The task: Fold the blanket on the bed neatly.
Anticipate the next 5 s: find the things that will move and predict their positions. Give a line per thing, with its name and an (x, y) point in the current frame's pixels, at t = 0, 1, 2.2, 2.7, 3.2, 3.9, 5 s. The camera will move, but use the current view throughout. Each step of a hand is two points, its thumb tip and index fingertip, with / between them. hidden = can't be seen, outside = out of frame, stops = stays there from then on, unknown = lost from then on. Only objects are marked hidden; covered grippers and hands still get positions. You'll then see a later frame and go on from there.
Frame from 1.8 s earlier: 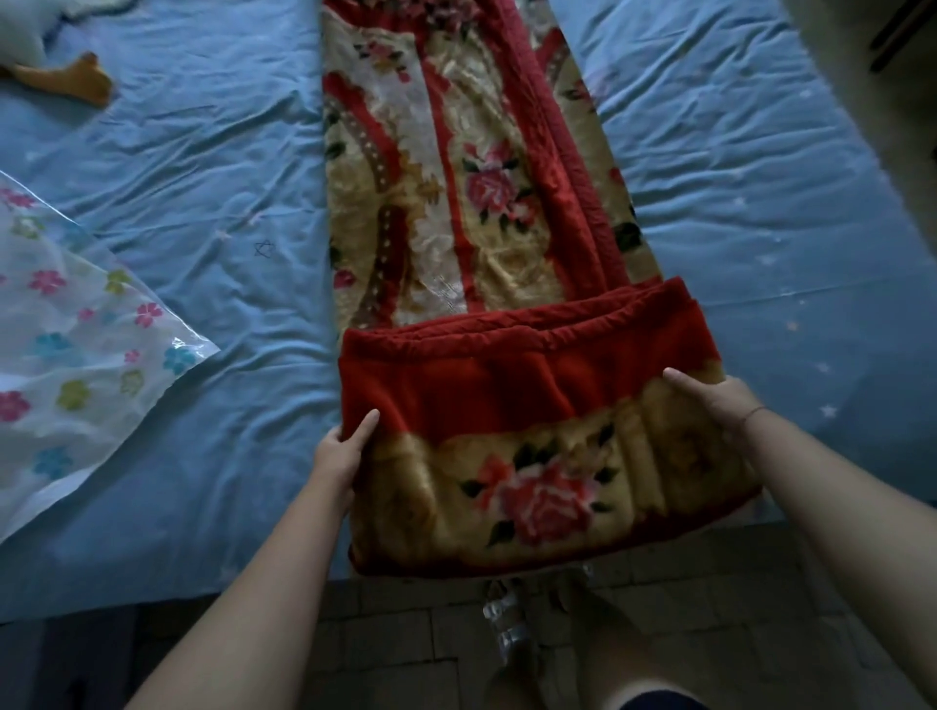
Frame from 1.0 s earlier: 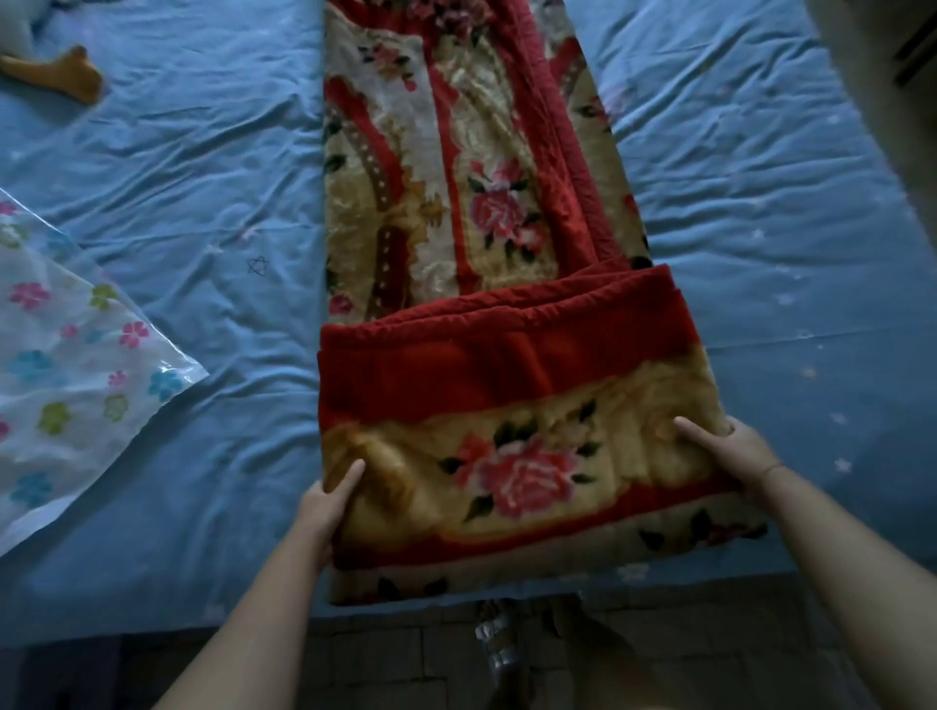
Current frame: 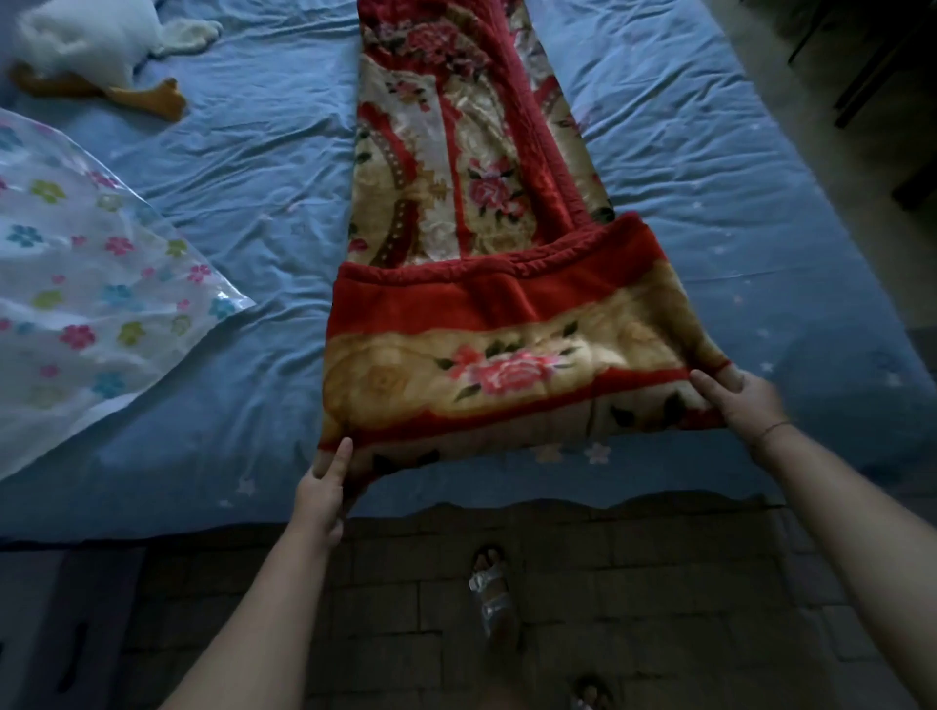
red and gold floral blanket: (495, 278) (555, 451) (491, 221) (487, 224) (484, 244) (481, 250) (533, 450)
left hand: (350, 441)/(351, 441) (298, 623)/(312, 591) (365, 258)/(361, 273) (379, 326)/(365, 351) (373, 370)/(360, 399) (350, 405)/(345, 416) (279, 586)/(285, 575)
right hand: (689, 374)/(693, 378) (933, 637)/(850, 556) (612, 224)/(644, 216) (614, 254)/(628, 280) (632, 297)/(641, 331) (667, 341)/(677, 370) (924, 566)/(843, 530)

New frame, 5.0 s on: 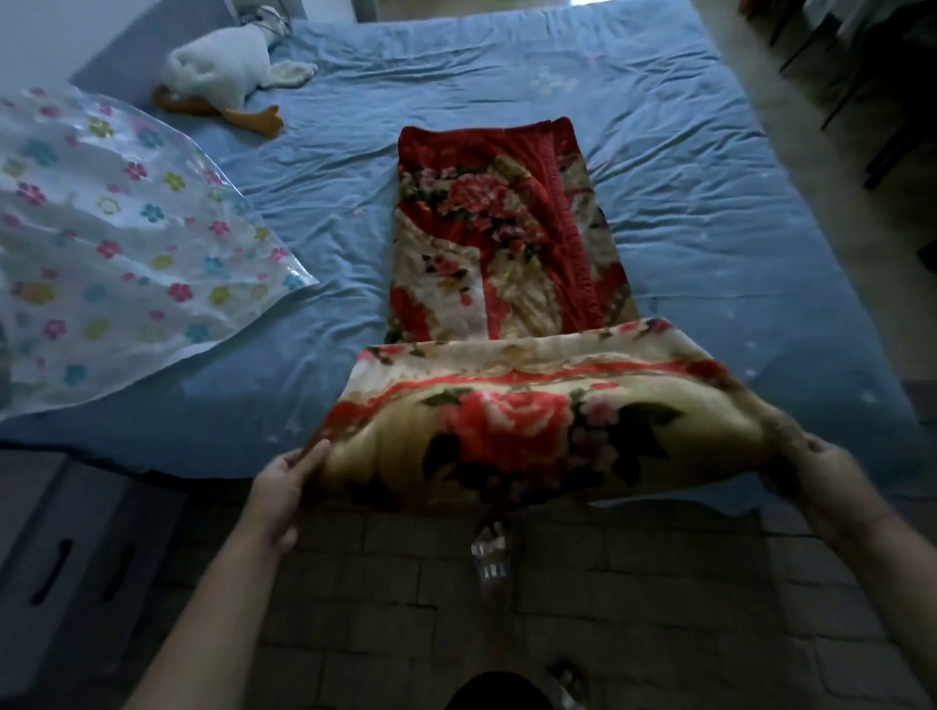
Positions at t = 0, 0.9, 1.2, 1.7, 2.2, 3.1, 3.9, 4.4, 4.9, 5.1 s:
red and gold floral blanket: (524, 359) (504, 241) (506, 253) (502, 253) (504, 256) (504, 320) (514, 313) (502, 238) (503, 227) (502, 245)
left hand: (330, 445)/(332, 447) (469, 249)/(440, 218) (478, 266)/(456, 242) (439, 273)/(388, 266) (402, 325)/(390, 340) (370, 403)/(366, 411) (325, 328)/(323, 322) (351, 157)/(354, 160) (475, 194)/(457, 180) (477, 209)/(460, 193)
right hand: (777, 429)/(756, 446) (552, 250)/(583, 221) (545, 269)/(580, 245) (593, 268)/(644, 267) (604, 296)/(621, 311) (639, 391)/(647, 395) (700, 289)/(707, 273) (628, 112)/(644, 76) (511, 182)/(541, 173) (516, 205)/(540, 186)

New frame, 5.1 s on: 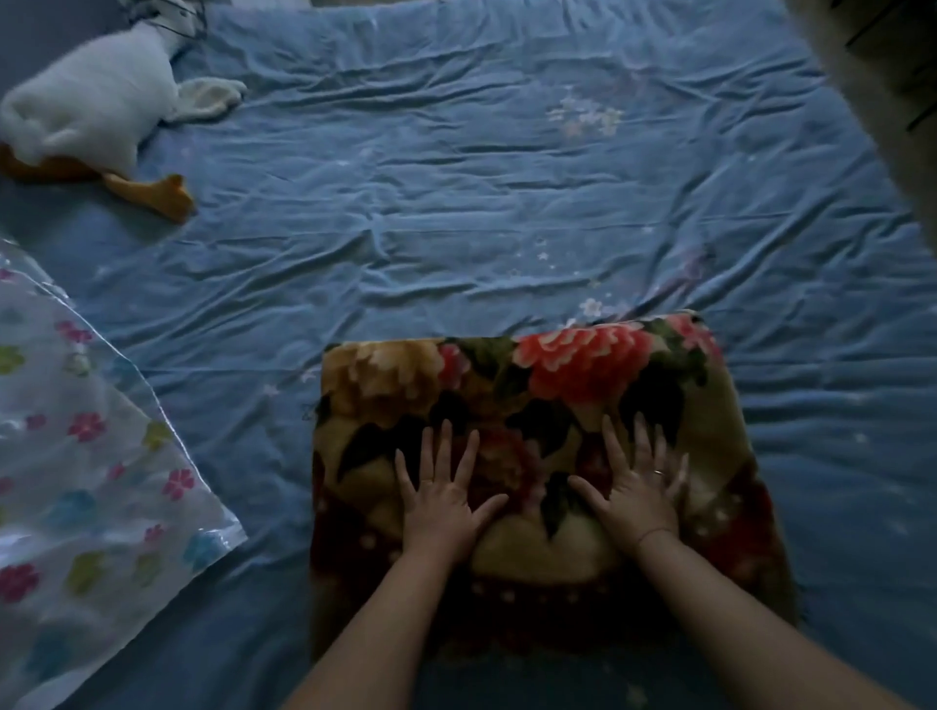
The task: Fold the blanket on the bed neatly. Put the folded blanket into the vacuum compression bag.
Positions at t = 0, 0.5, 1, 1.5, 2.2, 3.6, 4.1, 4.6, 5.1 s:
red and gold floral blanket: (542, 490) (536, 483) (543, 488) (564, 576) (556, 579) (379, 498) stops
flower-print plastic vacuum bag: (85, 490) (85, 490) (85, 490) (85, 490) (85, 490) outside outside outside outside
left hand: (505, 487)/(470, 427) (446, 466)/(401, 428) (368, 488)/(354, 492) (359, 481)/(333, 480) (503, 629)/(454, 553) outside outside outside outside
right hand: (574, 477)/(610, 417) (616, 460)/(666, 407) (685, 496)/(681, 515) (695, 688)/(704, 706) (557, 602)/(597, 522) (112, 641)/(130, 638) (189, 526)/(203, 516) (79, 537)/(110, 482) (153, 543)/(204, 493)

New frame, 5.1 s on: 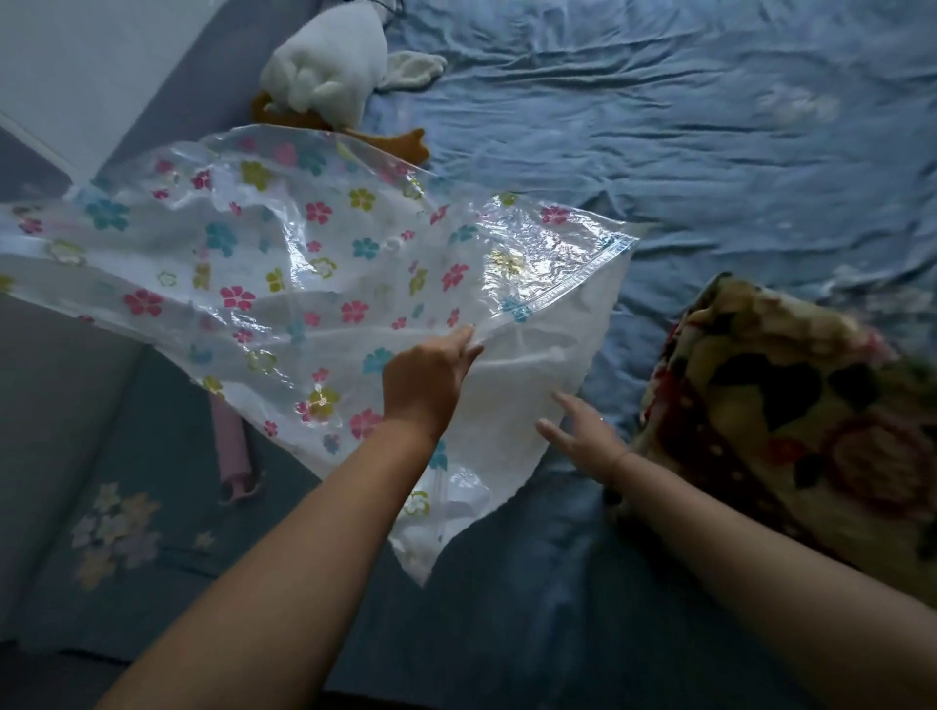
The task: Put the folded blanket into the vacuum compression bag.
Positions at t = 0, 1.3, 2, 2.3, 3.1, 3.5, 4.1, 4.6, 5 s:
red and gold floral blanket: (805, 432) (786, 434) (826, 434) (857, 430) (757, 473) (793, 458) (799, 471) stops
flower-print plastic vacuum bag: (344, 300) (515, 264) (517, 266) (530, 286) (472, 323) (485, 309) (459, 316) (497, 343) (496, 374)
left hand: (476, 346)/(465, 331) (564, 298)/(562, 313) (565, 317)/(565, 339) (583, 340)/(594, 362) (578, 368)/(580, 392) (619, 347)/(614, 363) (651, 345)/(636, 362) (636, 434)/(636, 424) (698, 466)/(695, 463)
right hand: (535, 422)/(553, 390) (702, 319)/(691, 317) (764, 312)/(733, 315) (852, 286)/(776, 293) (658, 321)/(650, 314) (655, 359)/(664, 296) (627, 274)/(619, 258) (725, 298)/(696, 294) (725, 303)/(697, 279)

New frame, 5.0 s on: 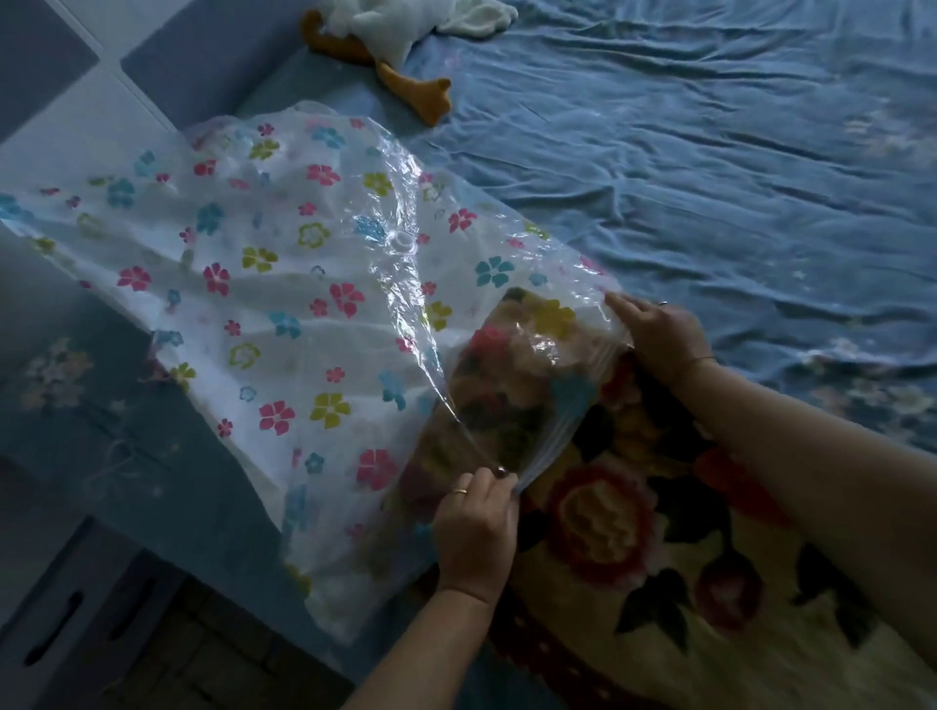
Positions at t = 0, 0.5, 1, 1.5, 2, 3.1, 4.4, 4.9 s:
red and gold floral blanket: (651, 534) (651, 534) (651, 534) (651, 534) (667, 542) (595, 550) (761, 525) (737, 498)
flower-print plastic vacuum bag: (337, 329) (377, 347) (370, 377) (354, 413) (379, 415) (424, 356) (608, 95) (619, 59)
left hand: (508, 485)/(512, 482) (572, 527)/(567, 515) (461, 597)/(458, 585) (519, 664)/(475, 629) (535, 585)/(529, 583) (456, 570)/(444, 560) (701, 352)/(607, 335) (643, 306)/(597, 271)
right hand: (632, 332)/(612, 298) (667, 360)/(655, 316) (602, 518)/(571, 493) (582, 610)/(565, 564) (623, 618)/(601, 551) (638, 464)/(642, 462) (813, 425)/(825, 366) (823, 412)/(839, 368)

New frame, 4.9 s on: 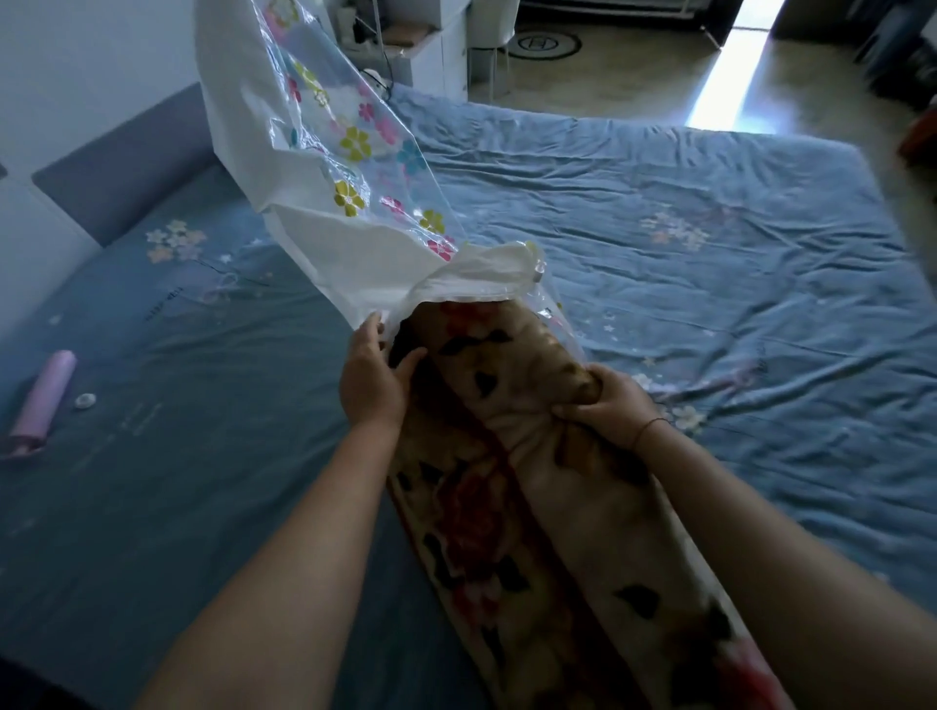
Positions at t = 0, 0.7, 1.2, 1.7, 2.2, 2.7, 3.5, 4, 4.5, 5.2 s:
red and gold floral blanket: (549, 505) (587, 510) (609, 505) (641, 477) (641, 477) (641, 477) (641, 477) (629, 486) (617, 508) (452, 578)
flower-print plastic vacuum bag: (359, 183) (463, 272) (510, 273) (530, 271) (538, 281) (558, 306) (539, 322) (541, 318) (532, 323) (289, 416)
left hand: (415, 342)/(382, 319) (499, 449)/(502, 447) (581, 442)/(577, 426) (561, 417)/(542, 385) (523, 417)/(522, 412) (592, 482)/(586, 492) (712, 549)/(676, 487) (684, 585)/(661, 503) (619, 625)/(594, 533) (261, 619)/(293, 578)
right hand: (550, 411)/(564, 380) (593, 396)/(656, 336) (638, 409)/(617, 398) (603, 395)/(598, 361) (622, 380)/(602, 372) (691, 431)/(667, 429) (746, 495)/(739, 469) (737, 419)/(789, 427) (718, 476)/(747, 489) outside

